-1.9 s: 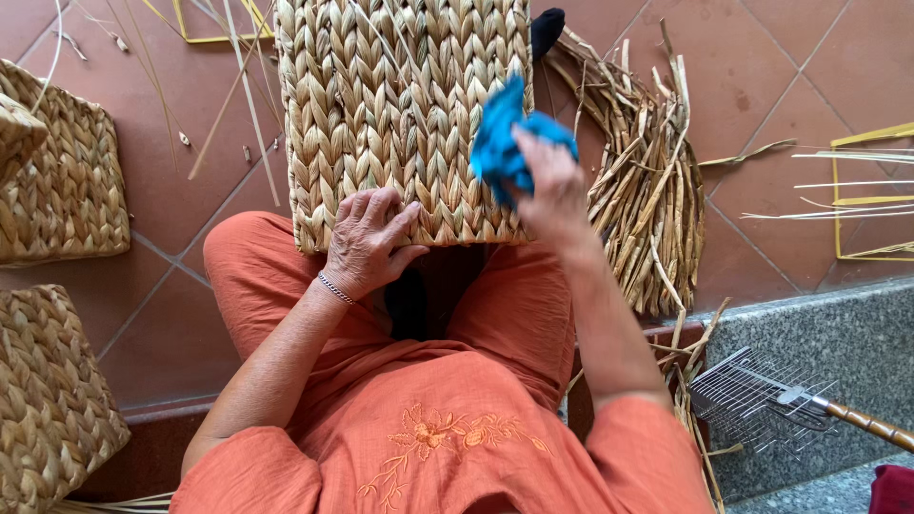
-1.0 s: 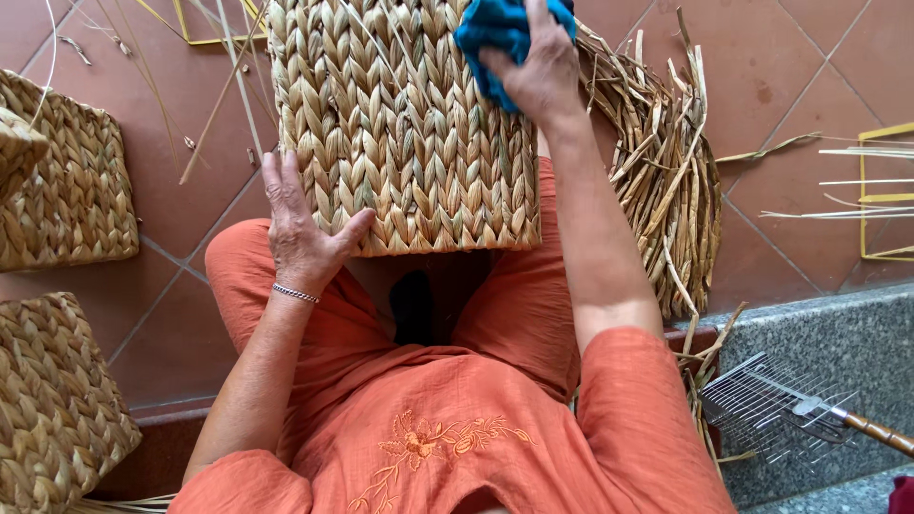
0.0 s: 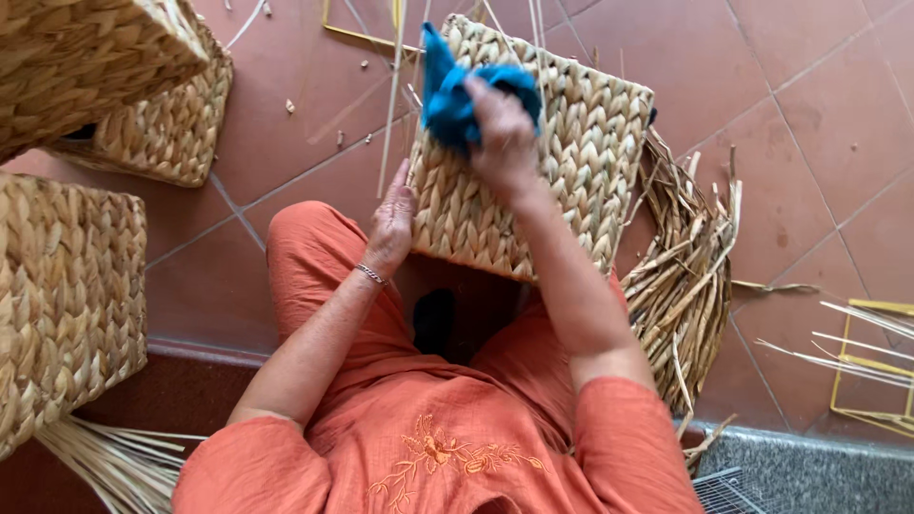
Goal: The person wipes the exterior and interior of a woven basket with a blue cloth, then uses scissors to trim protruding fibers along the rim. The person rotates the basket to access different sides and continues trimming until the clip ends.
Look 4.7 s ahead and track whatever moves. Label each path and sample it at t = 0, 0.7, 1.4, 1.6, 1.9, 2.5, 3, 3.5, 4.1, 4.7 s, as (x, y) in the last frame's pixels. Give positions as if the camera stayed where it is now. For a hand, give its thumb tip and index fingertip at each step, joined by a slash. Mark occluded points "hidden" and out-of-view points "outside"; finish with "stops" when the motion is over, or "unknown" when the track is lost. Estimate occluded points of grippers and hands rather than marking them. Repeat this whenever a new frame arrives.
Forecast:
woven square basket: (531, 150) (527, 158) (534, 165) (528, 164) (528, 159) (513, 174) (517, 146) (505, 169) (508, 170) (504, 187)
blue cloth: (468, 100) (443, 248) (491, 180) (482, 266) (625, 277) (647, 176) (596, 280) (682, 302) (515, 249) (593, 238)
left hand: (407, 188)/(405, 161) (378, 178)/(407, 159) (414, 172)/(406, 149) (413, 171)/(407, 148) (415, 139)/(399, 130) (470, 89)/(412, 86) (423, 205)/(389, 160) (397, 214)/(379, 183) (399, 212)/(379, 184) (405, 207)/(385, 178)
right hand: (472, 130)/(473, 78) (451, 287)/(441, 240) (490, 226)/(479, 180) (491, 308)/(476, 270) (636, 296)/(659, 272) (630, 184)/(649, 161) (568, 293)/(613, 275) (648, 322)/(684, 303) (521, 288)/(516, 250) (555, 269)/(601, 242)

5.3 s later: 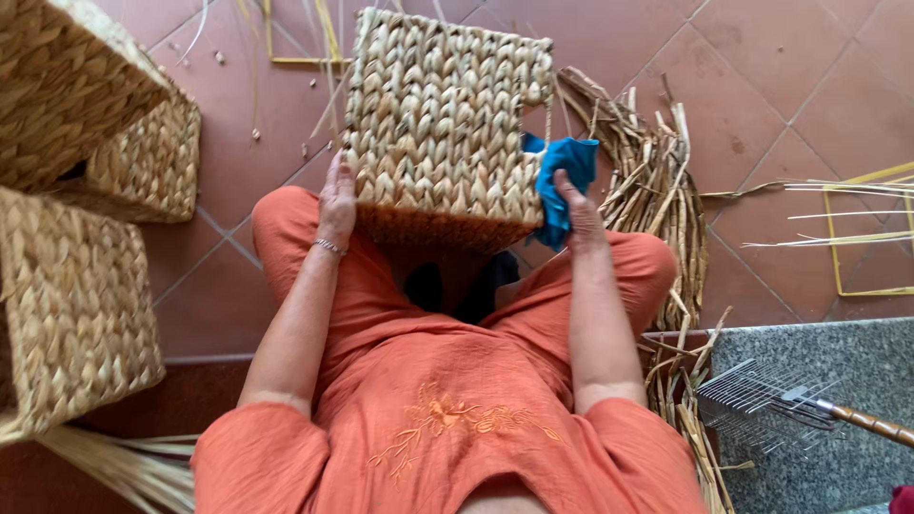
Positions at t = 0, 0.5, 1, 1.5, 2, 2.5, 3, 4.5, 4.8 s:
woven square basket: (447, 126) (521, 103) (503, 118) (488, 143) (526, 161) (525, 160) (518, 148) (506, 162) (492, 149)
blue cloth: (563, 178) (572, 159) (438, 212) (498, 233) (425, 219) (442, 188) (459, 202) (437, 104) (444, 198)
left hand: (346, 165)/(342, 148) (390, 148)/(384, 147) (439, 146)/(413, 103) (433, 181)/(423, 182) (427, 192)/(446, 139) (431, 189)/(437, 133) (425, 195)/(405, 120) (386, 208)/(392, 136) (378, 194)/(381, 129)
right hand: (561, 175)/(551, 173) (541, 183)/(562, 158) (437, 243)/(445, 204) (495, 266)/(503, 232) (421, 233)/(425, 222) (433, 188)/(446, 167) (456, 190)/(482, 169) (421, 109)/(429, 108) (466, 223)/(449, 183)

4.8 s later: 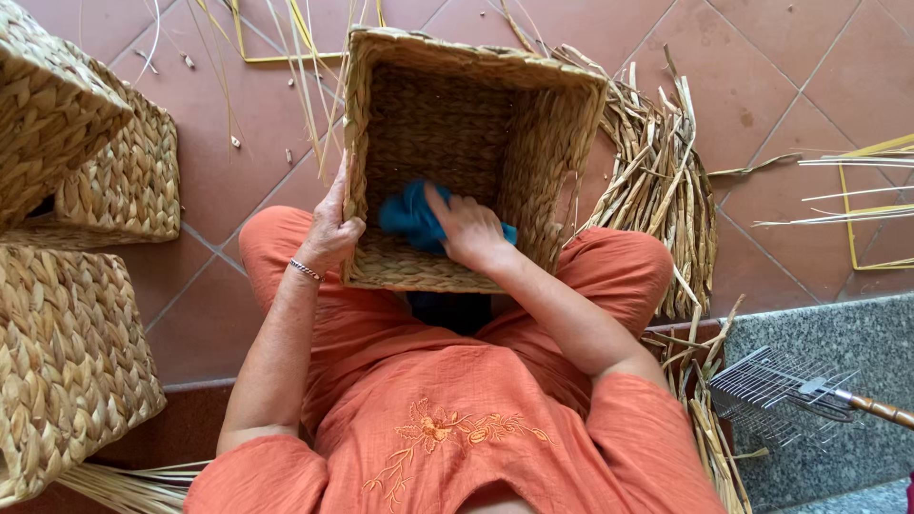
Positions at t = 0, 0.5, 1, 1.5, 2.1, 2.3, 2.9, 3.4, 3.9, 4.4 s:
woven square basket: (464, 160) (475, 174) (484, 165) (488, 170) (493, 168) (496, 165) (498, 173) (482, 160) (453, 143) (396, 126)
blue cloth: (421, 214) (544, 139) (528, 219) (511, 208) (407, 223) (411, 226) (449, 154) (459, 205) (466, 166) (466, 166)
left hand: (350, 220)/(344, 152) (353, 222)/(357, 151) (362, 223)/(369, 151) (367, 215)/(353, 161) (380, 215)/(364, 175) (377, 237)/(368, 184) (379, 235)/(380, 173) (378, 234)/(368, 171) (372, 209)/(361, 156) (325, 190)/(320, 152)
right hand: (446, 237)/(424, 198) (526, 151)/(522, 127) (493, 231)/(494, 230) (494, 234)/(498, 220) (388, 254)/(397, 239) (436, 255)/(432, 238) (466, 182)/(457, 140) (479, 229)/(469, 207) (723, 180)/(718, 177) (584, 283)/(592, 279)

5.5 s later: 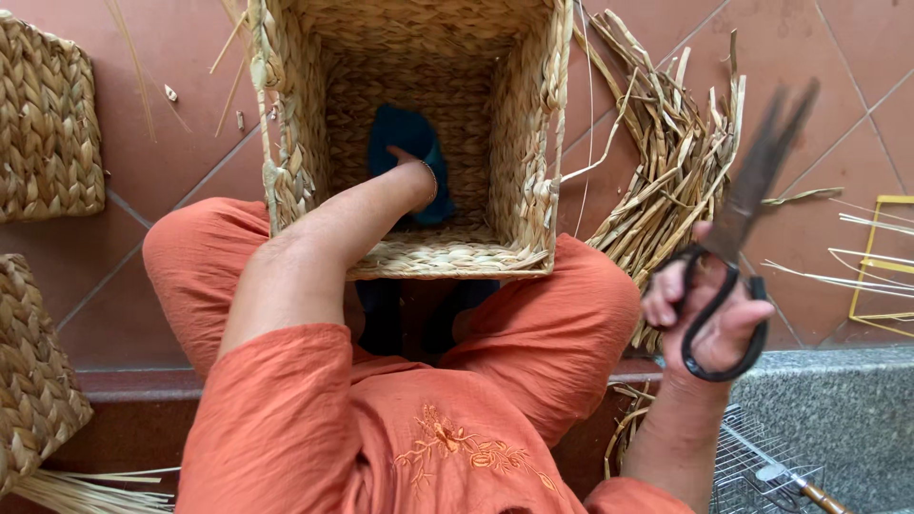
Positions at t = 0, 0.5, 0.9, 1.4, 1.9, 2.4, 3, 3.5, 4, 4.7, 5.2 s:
black-handled scissors: (731, 240) (595, 209) (574, 282) (548, 259) (541, 244) (546, 256) (539, 229) (555, 270) (595, 246) (588, 234) (559, 270)
left hand: (411, 212)/(420, 197) (442, 172)/(443, 170) (541, 176)/(527, 176) (517, 162)/(517, 167) (516, 162)/(518, 166) (523, 143)/(519, 144) (517, 146)/(515, 152) (524, 124)/(523, 120) (527, 126)/(520, 124) (518, 137)/(509, 136) (515, 197)/(508, 194)
right hand: (770, 317)/(698, 237) (647, 232)/(571, 208) (609, 280)/(558, 282) (576, 247)/(537, 272) (558, 229)/(525, 249) (567, 244)/(532, 258) (544, 213)/(526, 235) (567, 275)/(544, 289) (608, 257)/(574, 247) (601, 242)/(575, 242) (569, 252)/(557, 273)

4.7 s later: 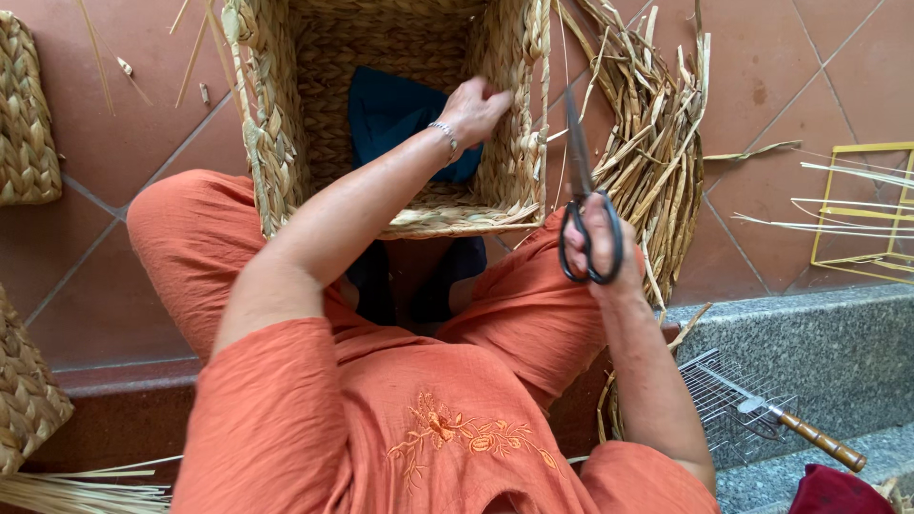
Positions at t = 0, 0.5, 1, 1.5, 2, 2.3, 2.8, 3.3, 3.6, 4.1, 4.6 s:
black-handled scissors: (584, 197) (556, 236) (552, 232) (554, 222) (555, 224) (558, 215) (596, 246) (574, 255) (564, 249) (603, 248) (482, 135)
left hand: (509, 110)/(499, 110) (506, 171)/(499, 168) (514, 168)/(497, 165) (522, 232)/(519, 213) (521, 228)/(524, 215) (503, 228)/(506, 220) (533, 172)/(518, 170) (517, 165)/(510, 170) (517, 169)/(510, 175) (343, 70)/(342, 79) (419, 51)/(418, 56)
right hand: (598, 203)/(571, 207) (566, 217)/(553, 240) (560, 218)/(548, 250) (567, 214)/(552, 243) (566, 214)/(551, 242) (576, 211)/(557, 236) (635, 269)/(576, 241) (618, 269)/(559, 258) (583, 256)/(555, 271) (632, 280)/(584, 243) (494, 87)/(467, 126)

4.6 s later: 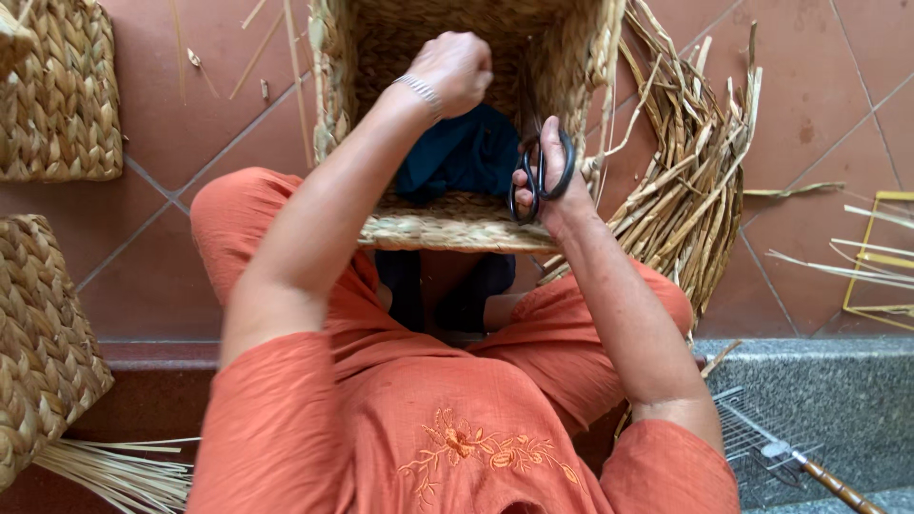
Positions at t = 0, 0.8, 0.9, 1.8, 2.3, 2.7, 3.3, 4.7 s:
woven square basket: (460, 111) (460, 111) (460, 111) (460, 111) (460, 111) (460, 111) (455, 154) (470, 172)
blue cloth: (460, 157) (460, 157) (460, 157) (460, 157) (464, 174) (462, 194) (479, 282) (213, 386)
black-handled scissors: (537, 160) (514, 159) (513, 160) (517, 163) (668, 245) (642, 222) (608, 177) (520, 290)
left hand: (481, 72)/(479, 77) (506, 111)/(509, 110) (505, 111)/(506, 113) (480, 121)/(479, 109) (427, 200)/(439, 179) (460, 169)/(474, 144) (485, 282)/(467, 268) (356, 304)/(358, 270)
right hand: (556, 116)/(522, 149) (515, 129)/(502, 164) (515, 125)/(502, 160) (520, 125)/(502, 159) (693, 261)/(644, 234) (619, 228)/(627, 211) (583, 195)/(606, 166) (525, 336)/(530, 275)

